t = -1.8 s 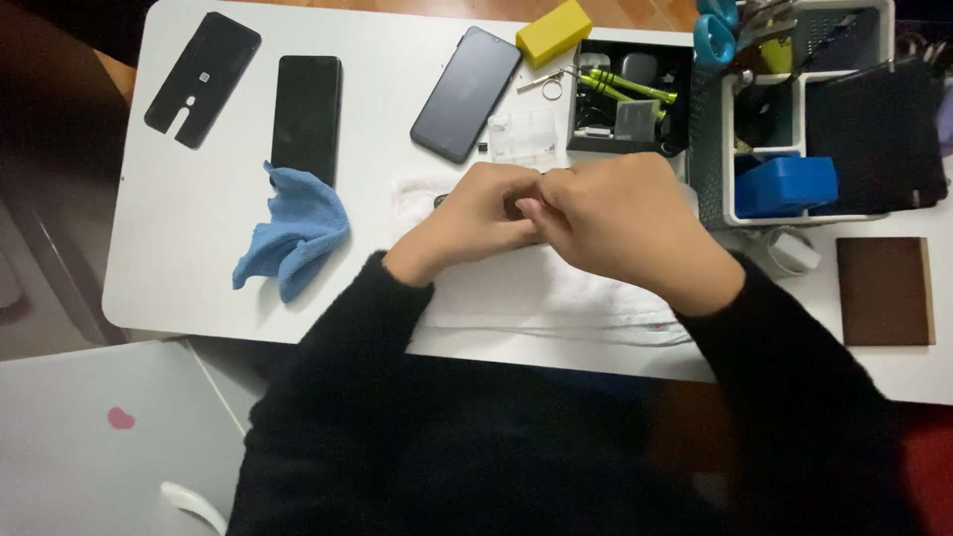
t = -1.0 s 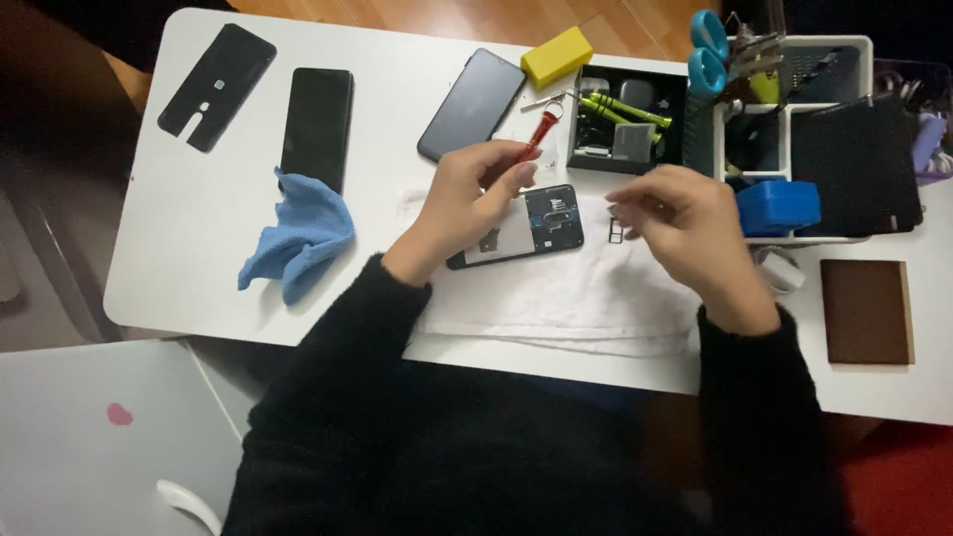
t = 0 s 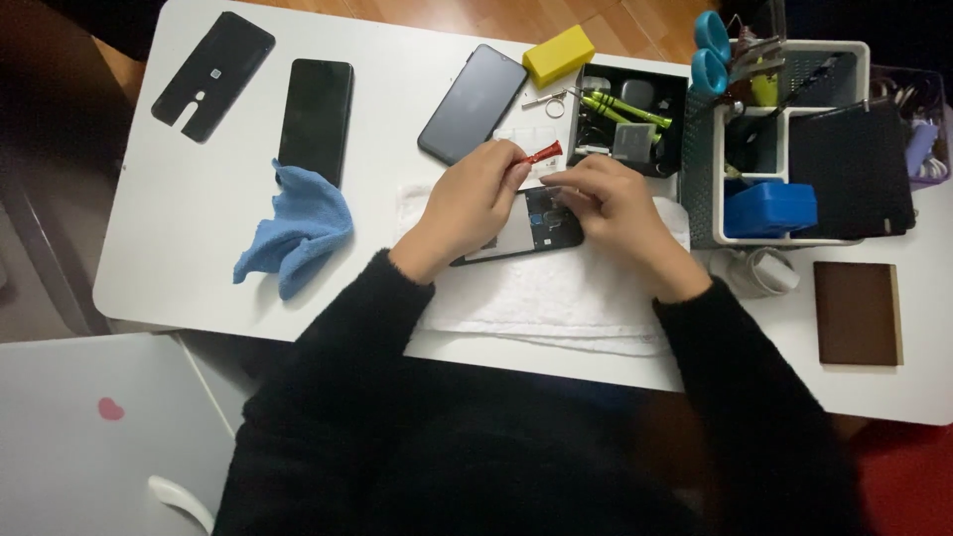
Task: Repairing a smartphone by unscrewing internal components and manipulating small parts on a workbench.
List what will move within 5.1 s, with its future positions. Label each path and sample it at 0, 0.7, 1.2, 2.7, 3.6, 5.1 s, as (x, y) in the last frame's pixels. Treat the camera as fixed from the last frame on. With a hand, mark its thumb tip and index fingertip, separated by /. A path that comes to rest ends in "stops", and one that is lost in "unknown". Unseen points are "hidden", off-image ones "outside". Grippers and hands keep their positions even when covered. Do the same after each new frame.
red precision screwdriver: (536, 156) (534, 158) (549, 175) (529, 159) (531, 157) (611, 164)
left hand: (524, 163)/(523, 168) (539, 176)/(530, 175) (552, 212)/(538, 195) (527, 176)/(518, 176) (537, 175)/(519, 173) (546, 149)/(546, 136)
right hand: (567, 189)/(547, 177) (564, 200)/(562, 191) (562, 203)/(569, 197) (565, 196)/(557, 186) (573, 202)/(563, 185) (609, 150)/(613, 159)

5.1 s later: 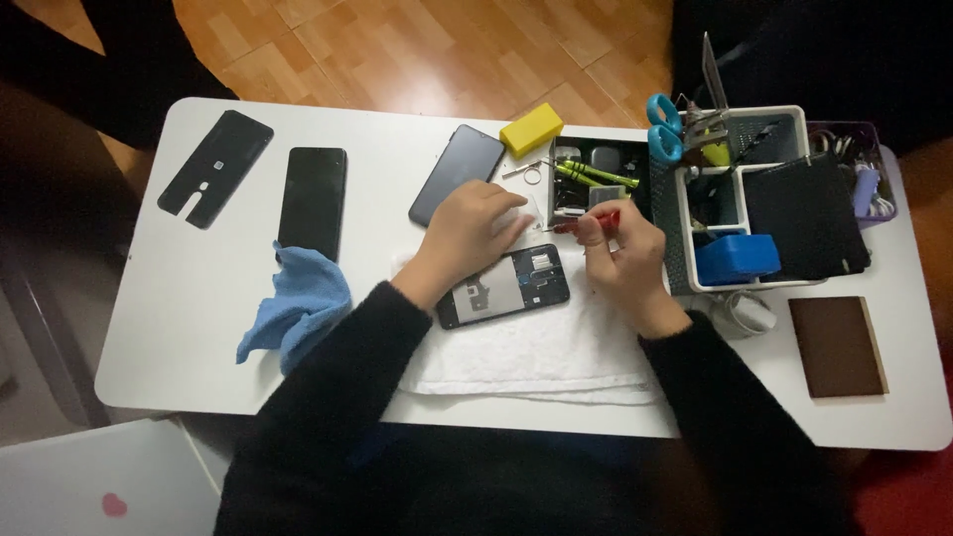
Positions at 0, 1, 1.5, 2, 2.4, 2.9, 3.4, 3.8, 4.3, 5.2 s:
red precision screwdriver: (587, 225) (587, 221) (602, 220) (607, 220) (603, 225) (600, 229) stops
left hand: (526, 214)/(525, 203) (521, 215)/(525, 205) (540, 238)/(549, 227) (546, 244)/(540, 240) (548, 247)/(534, 244) stops
right hand: (583, 214)/(588, 220) (587, 214)/(590, 219) (630, 199)/(621, 204) (639, 198)/(625, 204) (630, 205)/(619, 211) (623, 210)/(613, 216) (620, 216)/(612, 220) stops

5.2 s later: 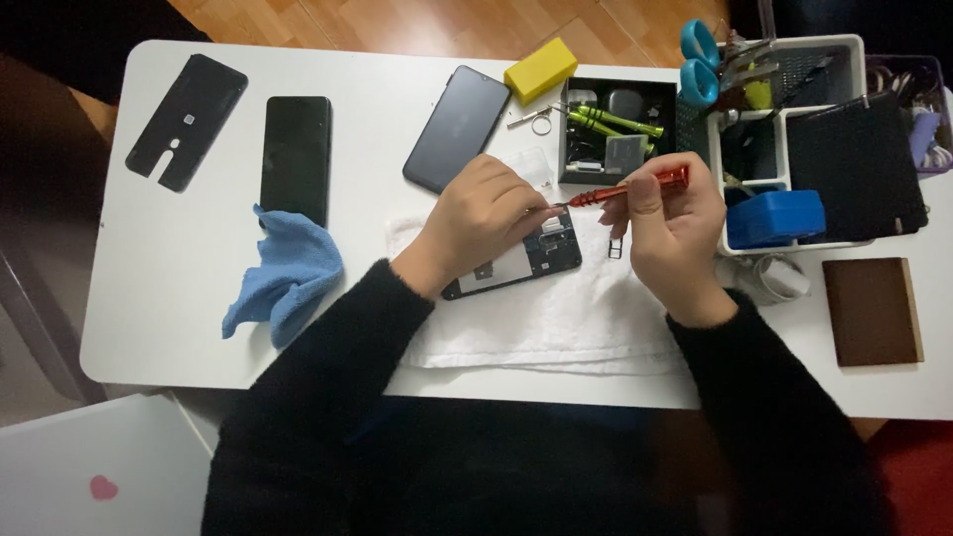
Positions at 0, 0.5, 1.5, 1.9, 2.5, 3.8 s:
left hand: (556, 207)/(543, 206) (558, 207)/(542, 205) (563, 209)/(546, 207) (565, 209)/(548, 207) (565, 212)/(548, 210) (541, 280)/(525, 221)
right hand: (642, 174)/(633, 177) (649, 177)/(637, 178) (663, 184)/(648, 181) (663, 189)/(645, 184) (667, 187)/(650, 184) (616, 181)/(618, 183)

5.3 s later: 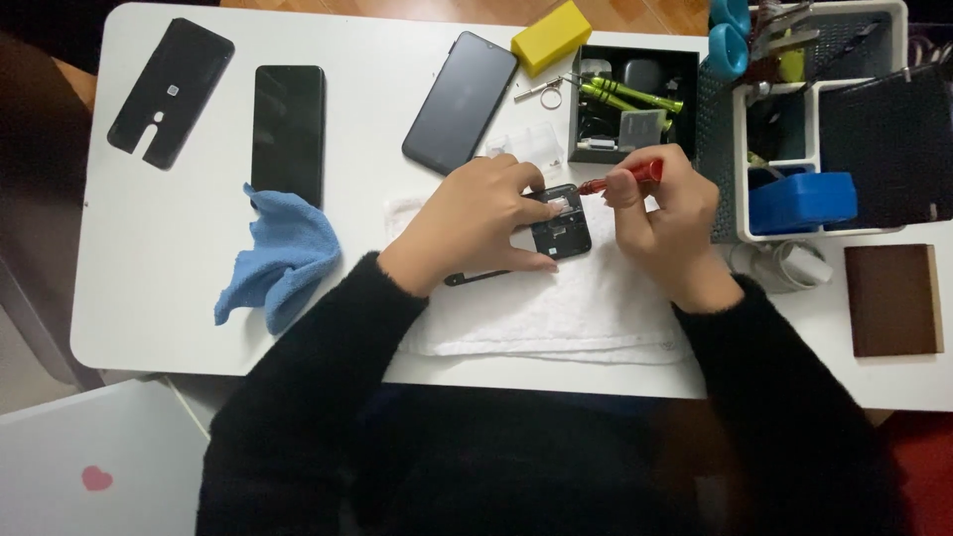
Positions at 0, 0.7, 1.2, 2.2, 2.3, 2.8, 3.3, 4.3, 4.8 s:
left hand: (555, 269)/(552, 215) (555, 267)/(552, 215) (556, 267)/(551, 214) (551, 266)/(556, 213) (551, 266)/(556, 213) (551, 266)/(555, 214) (555, 267)/(552, 216) (577, 192)/(576, 168) (588, 192)/(584, 166)
right hand: (618, 172)/(620, 170) (619, 168)/(622, 169) (626, 168)/(628, 167) (619, 170)/(620, 169) (622, 169)/(623, 168) (620, 169)/(623, 169) (616, 171)/(622, 173) (561, 155)/(607, 165) (580, 159)/(594, 168)

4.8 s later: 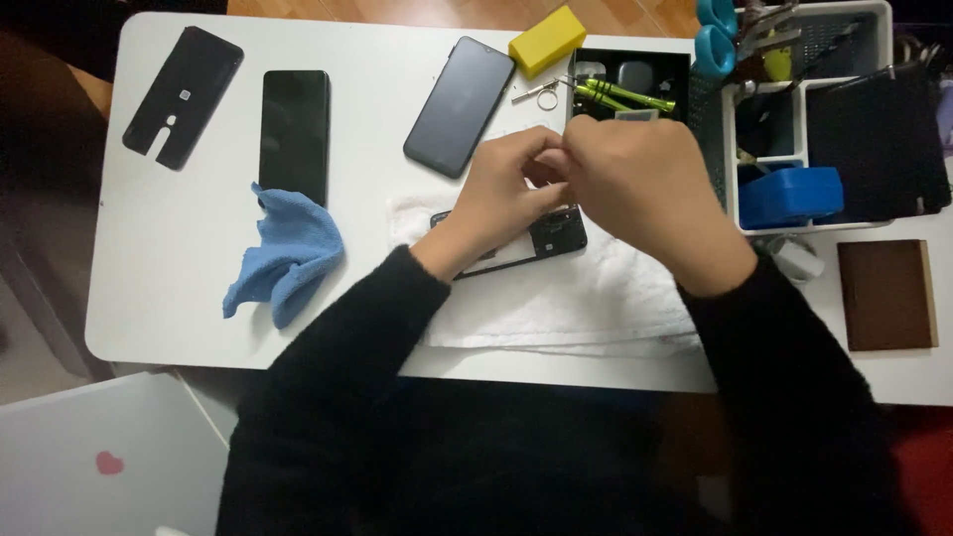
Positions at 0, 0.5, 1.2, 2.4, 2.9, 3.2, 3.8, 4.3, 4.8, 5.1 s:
red precision screwdriver: hidden hidden (572, 167) (599, 169) (602, 167) (608, 159) (617, 172) (614, 177) stops
left hand: (583, 188)/(577, 162) (576, 187)/(578, 176) (556, 193)/(572, 200) (521, 166)/(528, 157) (522, 166)/(526, 158) (523, 165)/(528, 158) (544, 189)/(544, 167) (546, 183)/(547, 178) stops
right hand: (574, 156)/(587, 164) (569, 153)/(594, 163) (548, 167)/(566, 164) (575, 154)/(579, 157) (583, 146)/(581, 159) (587, 130)/(589, 157) (610, 141)/(599, 163) (607, 148)/(594, 165) stops

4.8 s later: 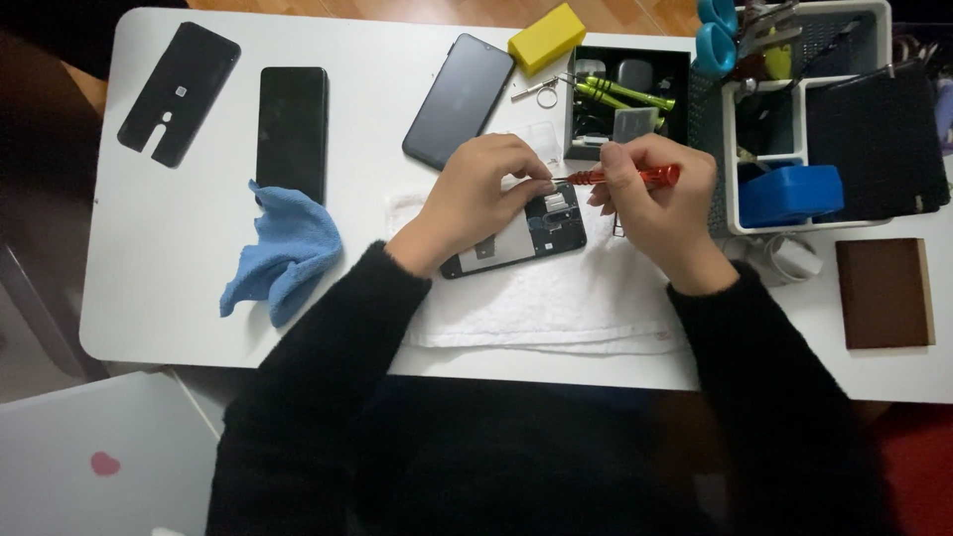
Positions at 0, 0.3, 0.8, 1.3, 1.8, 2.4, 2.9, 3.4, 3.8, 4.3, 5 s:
red precision screwdriver: (616, 176) (614, 179) (608, 184) (610, 187) (603, 189) (600, 189) (571, 141) hidden hidden hidden hidden
left hand: (545, 184)/(550, 178) (545, 184)/(549, 179) (546, 189)/(549, 186) (546, 201)/(546, 180) (543, 220)/(537, 189) (545, 219)/(540, 187) (545, 182)/(550, 179) (562, 174)/(564, 175) (566, 195)/(554, 180) (569, 195)/(566, 177) (560, 186)/(561, 194)
right hand: (609, 148)/(598, 166) (611, 151)/(599, 163) (594, 158)/(591, 168) (592, 158)/(589, 180) (585, 161)/(584, 181) (580, 162)/(581, 180) (544, 153)/(559, 152) (576, 162)/(575, 166) (564, 173)/(564, 174) (575, 161)/(585, 181) (559, 161)/(578, 176)

